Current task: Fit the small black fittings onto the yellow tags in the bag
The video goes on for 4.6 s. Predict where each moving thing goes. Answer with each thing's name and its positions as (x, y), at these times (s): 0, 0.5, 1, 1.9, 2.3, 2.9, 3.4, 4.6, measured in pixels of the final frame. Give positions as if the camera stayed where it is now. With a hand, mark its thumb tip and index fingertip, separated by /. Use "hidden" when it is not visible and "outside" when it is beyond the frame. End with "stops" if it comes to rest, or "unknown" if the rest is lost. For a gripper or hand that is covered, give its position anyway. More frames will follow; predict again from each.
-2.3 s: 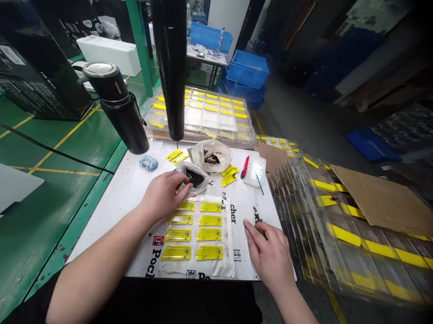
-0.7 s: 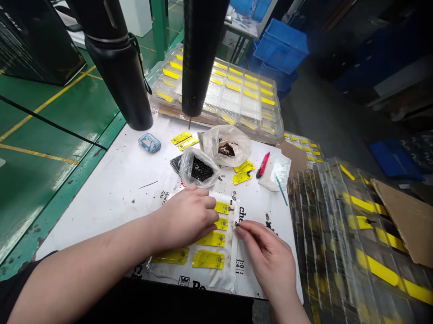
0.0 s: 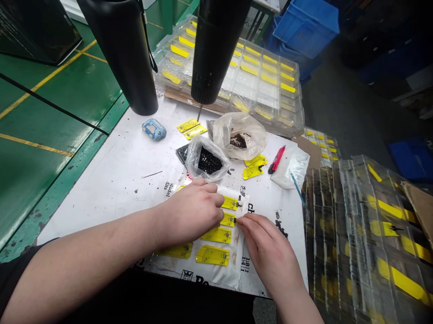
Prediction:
small black fitting: hidden hidden hidden (277, 216) (278, 217) (253, 236) (241, 237) (232, 236)
left hand: (220, 221)/(210, 223) (218, 220)/(210, 222) (217, 221)/(210, 222) (228, 221)/(214, 220) (229, 221)/(212, 220) (227, 231)/(212, 226) (218, 242)/(208, 234) (214, 237)/(204, 234)
right hand: (245, 228)/(236, 221) (241, 223)/(234, 220) (242, 226)/(233, 222) (276, 223)/(275, 227) (281, 225)/(281, 225) (258, 246)/(252, 235) (245, 243)/(243, 240) (232, 240)/(232, 242)

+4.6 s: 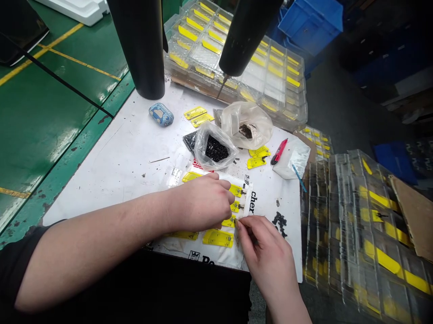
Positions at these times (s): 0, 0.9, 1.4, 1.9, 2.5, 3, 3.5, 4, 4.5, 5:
small black fitting: hidden hidden (274, 230) (261, 242) (235, 239) stops
small black fitting: hidden hidden hidden hidden hidden hidden hidden hidden (283, 252) (266, 234)
left hand: (221, 221)/(212, 219) (225, 228)/(214, 221) (234, 225)/(219, 218) (232, 246)/(221, 238) (219, 237)/(211, 236) (216, 243)/(212, 238) (221, 254)/(219, 249) (238, 203)/(229, 203) (231, 190)/(224, 186) (212, 171)/(202, 176)
right hand: (239, 224)/(238, 225) (292, 243)/(290, 238) (277, 237)/(273, 231) (270, 252)/(265, 246) (243, 249)/(237, 240) (243, 248)/(233, 242) (243, 247)/(235, 248) (299, 250)/(292, 238) (291, 258)/(284, 260) (276, 241)/(268, 233)

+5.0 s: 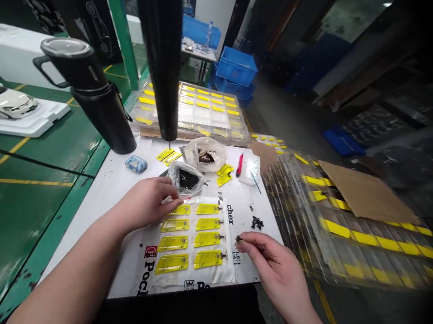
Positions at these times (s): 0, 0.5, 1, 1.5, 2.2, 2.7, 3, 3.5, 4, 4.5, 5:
small black fitting: (238, 239) (207, 221) (189, 206) (188, 207) (188, 208) (191, 208) stops
small black fitting: hidden hidden hidden hidden hidden hidden hidden (259, 240) (238, 234) (190, 220) (189, 222)
left hand: (182, 200)/(176, 206) (181, 210)/(178, 211) (177, 211)/(177, 208) (177, 212)/(178, 207) (176, 212)/(180, 206) (175, 213)/(179, 207) (175, 212)/(179, 209) (183, 202)/(181, 202) (179, 198)/(177, 201) (167, 219)/(165, 213) (169, 222)/(172, 216)
right hand: (244, 242)/(240, 237) (209, 222)/(207, 222) (190, 207)/(191, 208) (189, 208)/(189, 209) (189, 209)/(188, 208) (195, 208)/(190, 209) (225, 215)/(224, 212) (260, 244)/(261, 241) (242, 240)/(240, 236) (190, 220)/(189, 220) (189, 222)/(187, 222)

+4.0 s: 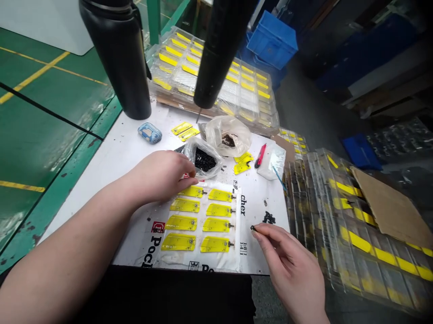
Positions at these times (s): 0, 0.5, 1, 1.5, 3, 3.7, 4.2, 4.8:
small black fitting: (253, 228) (202, 204) stops
small black fitting: hidden hidden hidden hidden (259, 224) (224, 222) (204, 208) (196, 222)
left hand: (198, 179)/(193, 181) (181, 198)/(179, 192) (181, 201)/(185, 196) (180, 202)/(179, 199) (187, 182)/(180, 183) (183, 181)/(181, 183) (184, 200)/(187, 195) (183, 194)/(190, 190)
right hand: (260, 235)/(257, 230) (206, 205)/(204, 203) (203, 205)/(200, 206) (208, 211)/(203, 208) (265, 227)/(262, 225) (228, 231)/(225, 227) (209, 214)/(202, 208) (200, 226)/(195, 220)

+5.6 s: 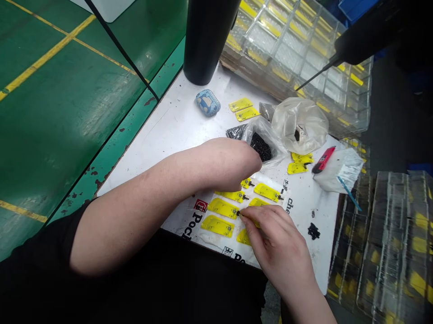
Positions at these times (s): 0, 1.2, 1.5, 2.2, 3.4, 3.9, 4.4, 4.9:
left hand: (234, 183)/(239, 180) (262, 173)/(252, 169) (266, 217)/(251, 211) (247, 263)/(250, 221) (248, 240)/(220, 221) (249, 242)/(222, 220) (245, 241)/(222, 220) (244, 241)/(221, 220)
right hand: (246, 219)/(242, 215) (312, 241)/(311, 237) (317, 248)/(321, 243) (312, 249)/(319, 244) (247, 217)/(243, 218) (248, 218)/(243, 220) (248, 217)/(244, 224) (271, 223)/(266, 214)

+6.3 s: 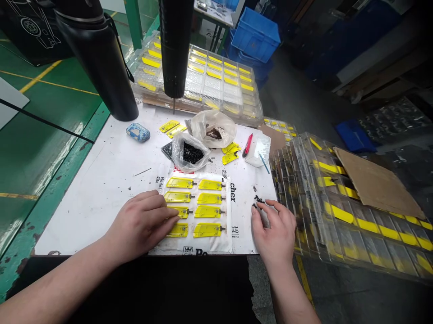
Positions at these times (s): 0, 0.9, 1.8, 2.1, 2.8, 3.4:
small black fitting: (255, 205) (222, 218) (171, 244) (178, 232) (184, 227) (184, 227)
left hand: (174, 216)/(180, 215) (167, 240)/(170, 233) (169, 250)/(168, 238) (173, 244)/(169, 229) (174, 236)/(169, 226) (174, 234)/(168, 228)
right hand: (256, 210)/(256, 205) (225, 224)/(231, 212) (181, 248)/(171, 244) (186, 237)/(180, 235) (192, 229)/(188, 225) (191, 228)/(186, 224)

